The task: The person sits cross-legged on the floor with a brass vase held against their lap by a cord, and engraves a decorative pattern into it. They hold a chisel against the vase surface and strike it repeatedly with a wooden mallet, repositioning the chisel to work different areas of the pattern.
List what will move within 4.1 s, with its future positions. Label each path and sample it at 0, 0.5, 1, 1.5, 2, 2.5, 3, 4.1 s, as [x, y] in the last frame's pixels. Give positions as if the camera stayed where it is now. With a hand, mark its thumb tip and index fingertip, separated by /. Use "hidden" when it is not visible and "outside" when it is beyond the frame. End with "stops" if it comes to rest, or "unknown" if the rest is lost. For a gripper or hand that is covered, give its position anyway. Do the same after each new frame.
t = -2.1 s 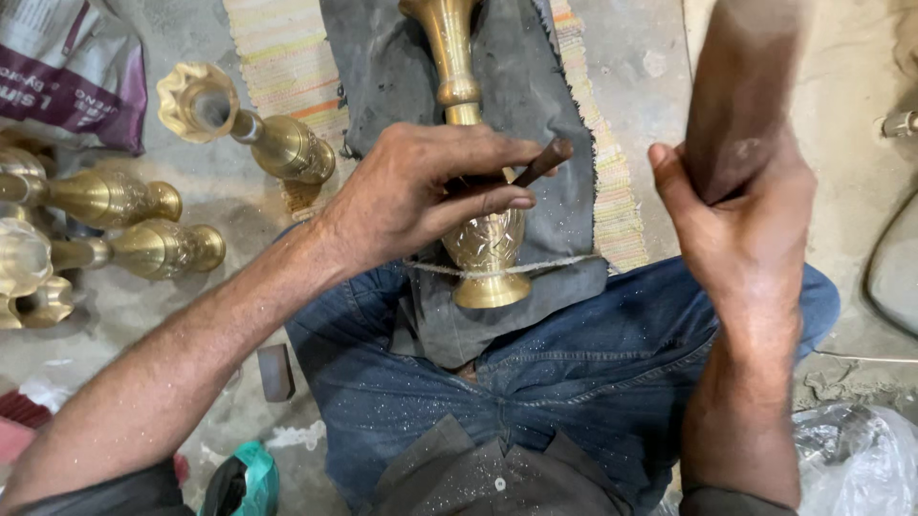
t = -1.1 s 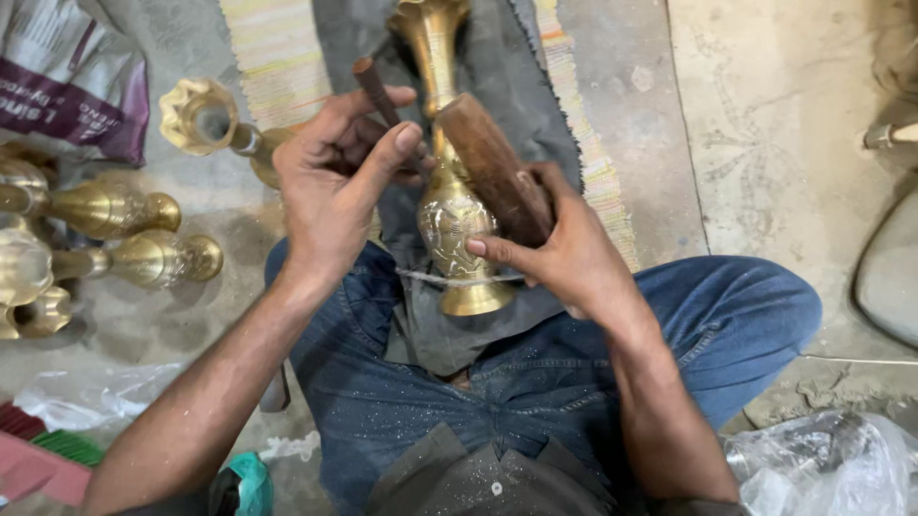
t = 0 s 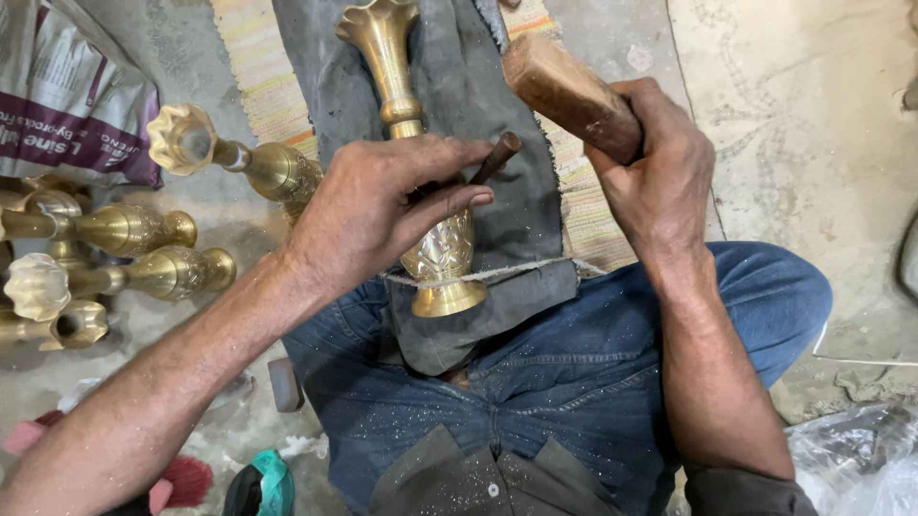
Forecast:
wooden mallet: [588, 109] [642, 89] [580, 133] [606, 122] [618, 118] [587, 161] [654, 123] [613, 143]
dark metal chisel: [492, 163] [492, 162] [488, 165] [481, 174] [483, 162] [476, 176] [481, 166] [479, 167]
right hand: [588, 134]/[614, 98] [591, 140]/[616, 106] [584, 137]/[611, 133] [574, 143]/[602, 118] [599, 151]/[624, 134] [594, 169]/[622, 157] [610, 166]/[630, 147] [594, 175]/[631, 164]

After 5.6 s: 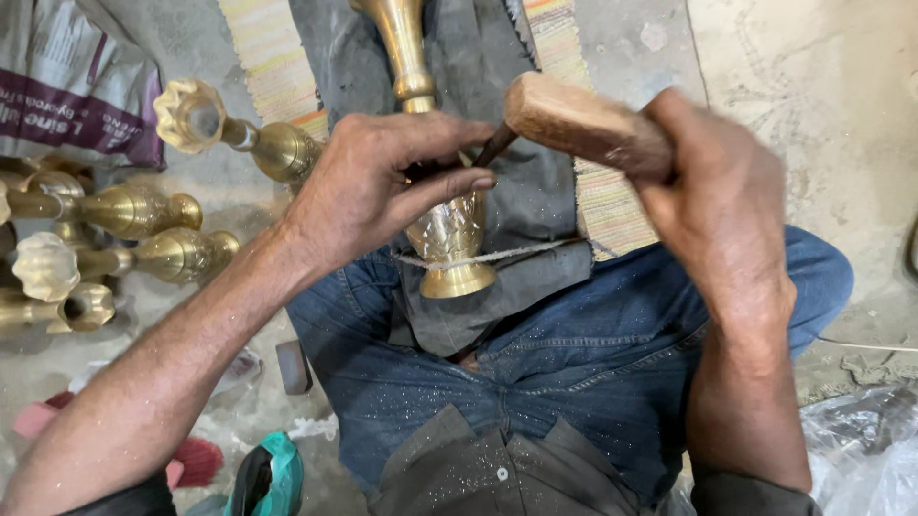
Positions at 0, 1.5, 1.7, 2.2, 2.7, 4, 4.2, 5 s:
wooden mallet: [605, 132] [671, 81] [598, 122] [644, 87] [651, 75] [595, 112] [590, 116] [621, 77]
dark metal chisel: [493, 148] [487, 128] [485, 134] [481, 134] [478, 126] [469, 127] stops
left hand: [484, 187]/[493, 133] [474, 172]/[494, 124] [475, 173]/[494, 123] [468, 174]/[480, 126] [469, 169]/[487, 121] [459, 170]/[473, 126] stops
right hand: [625, 143]/[659, 132] [619, 128]/[656, 83] [610, 149]/[641, 120] [608, 134]/[635, 104] [624, 130]/[641, 100] [618, 139]/[640, 117] [620, 140]/[632, 107] [605, 126]/[640, 107]

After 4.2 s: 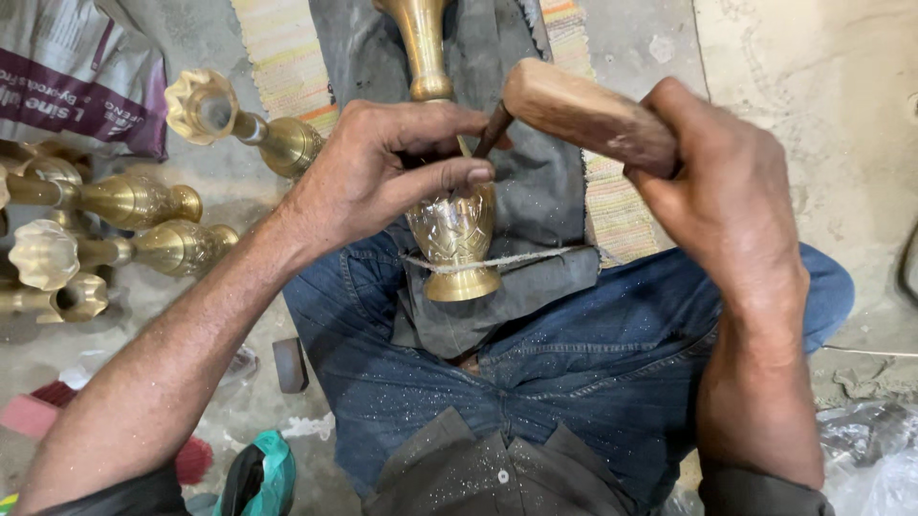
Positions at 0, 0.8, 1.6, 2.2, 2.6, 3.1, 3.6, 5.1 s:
wooden mallet: [610, 123] [642, 87] [612, 104] [538, 55] [542, 101] [532, 123] [534, 91] [541, 107]
dark metal chisel: [492, 132] [490, 129] [486, 132] [476, 184] [464, 183] [464, 191] [462, 181] [466, 172]
left hand: [477, 176]/[493, 128] [479, 170]/[497, 128] [472, 170]/[491, 127] [478, 223]/[478, 178] [474, 218]/[468, 163] [469, 221]/[468, 177] [468, 216]/[459, 172] [472, 202]/[478, 151]
right hand: [639, 148]/[653, 117] [624, 134]/[660, 117] [622, 133]/[664, 118] [578, 80]/[602, 40] [582, 106]/[582, 68] [568, 123]/[576, 70] [570, 129]/[576, 74] [568, 101]/[592, 49]

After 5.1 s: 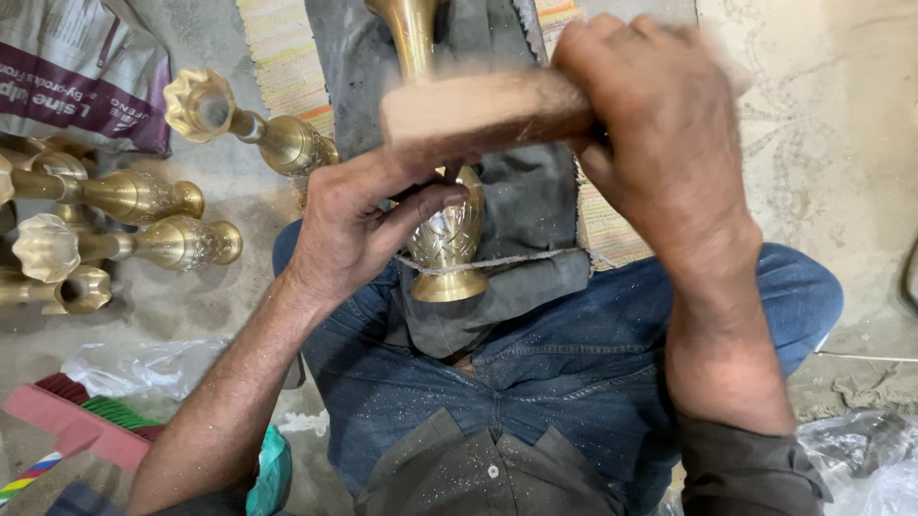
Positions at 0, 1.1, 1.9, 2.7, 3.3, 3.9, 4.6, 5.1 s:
wooden mallet: [524, 110] [534, 76] [538, 63] [470, 178] [516, 188] [489, 171] [486, 33] [489, 52]
dark metal chisel: [450, 173] [448, 139] [446, 126] [355, 207] [389, 212] [363, 205] [428, 245] [486, 281]
engraved brass vase: [436, 179] [436, 179] [436, 179] [406, 152] [423, 150] [407, 156] [398, 156] [408, 148]
left hand: [457, 204]/[462, 153] [450, 181]/[457, 134] [448, 171]/[455, 123] [365, 204]/[368, 196] [392, 220]/[381, 195] [376, 219]/[376, 205] [528, 302]/[545, 281] [487, 291]/[488, 270]
right hand: [551, 105]/[572, 54] [562, 95]/[577, 51] [565, 97]/[591, 57] [444, 232]/[488, 171] [483, 233]/[492, 206] [452, 219]/[480, 185] [421, 83]/outside [422, 92]/[482, 8]

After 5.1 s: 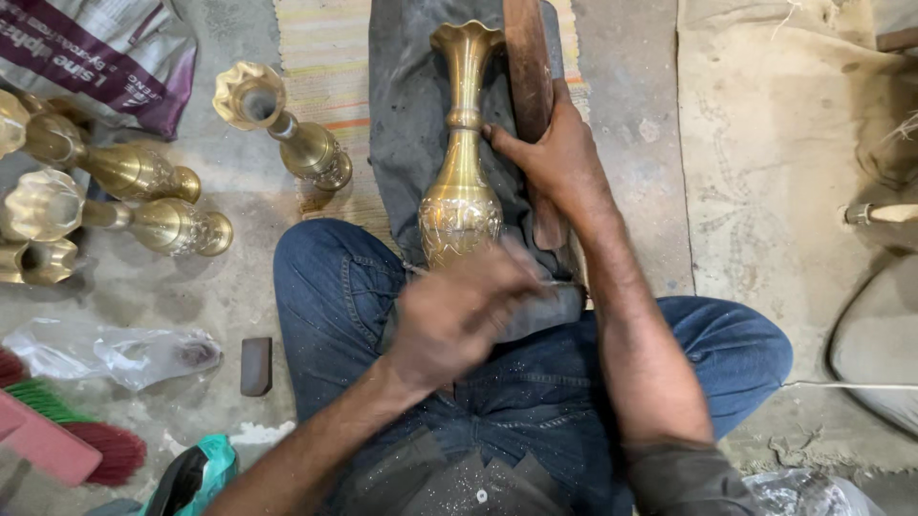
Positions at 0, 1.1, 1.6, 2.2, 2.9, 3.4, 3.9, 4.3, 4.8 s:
wooden mallet: [534, 100] [513, 143] [501, 111] [492, 110] [525, 137] [505, 112] [536, 146] [517, 118] [540, 148]
dark metal chisel: [519, 290] [432, 192] [427, 186] [430, 186] [436, 186] stops
engraved brass vase: [462, 165] [481, 193] stops
left hand: [517, 299]/[525, 280] [455, 200]/[424, 175] [458, 197]/[422, 186] [457, 195]/[426, 188] [465, 198]/[433, 179] [464, 197]/[432, 176] [467, 203]/[440, 183] [463, 198]/[440, 179] [472, 201]/[437, 174]
right hand: [474, 122]/[531, 65] [562, 144]/[557, 109] [596, 103]/[582, 76] [606, 104]/[585, 82] [595, 102]/[573, 86] [616, 118]/[600, 91] [629, 106]/[611, 86] [619, 124]/[635, 98] [617, 132]/[629, 104]

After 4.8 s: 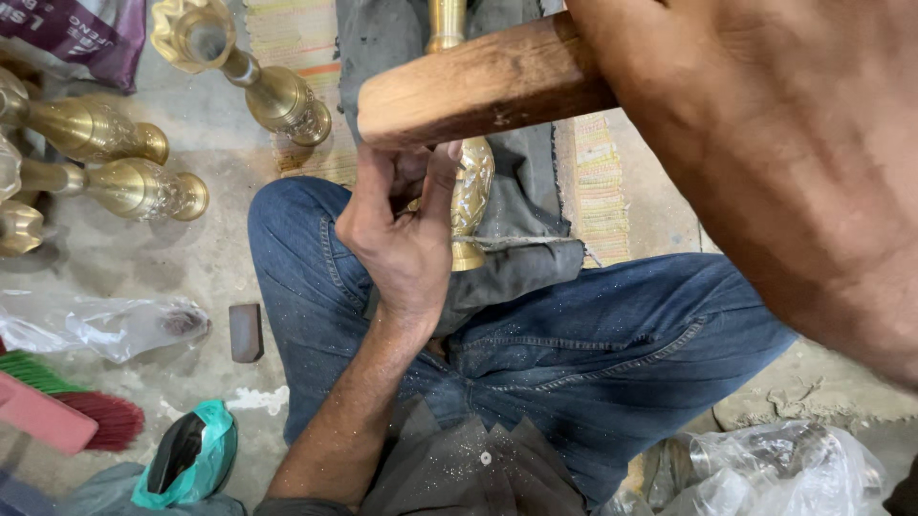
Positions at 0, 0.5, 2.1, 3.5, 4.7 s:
wooden mallet: [524, 76] [496, 56] [522, 72] [512, 78] [562, 76]
dark metal chisel: [413, 136] [415, 138] hidden hidden [431, 155]
left hand: [449, 149]/[407, 117] [438, 145]/[406, 121] [447, 148]/[421, 129] [443, 150]/[413, 121] [453, 160]/[426, 126]
right hand: [621, 51]/[637, 10] [616, 63]/[626, 22] [623, 71]/[619, 24] [620, 66]/[606, 7] [597, 60]/[625, 13]

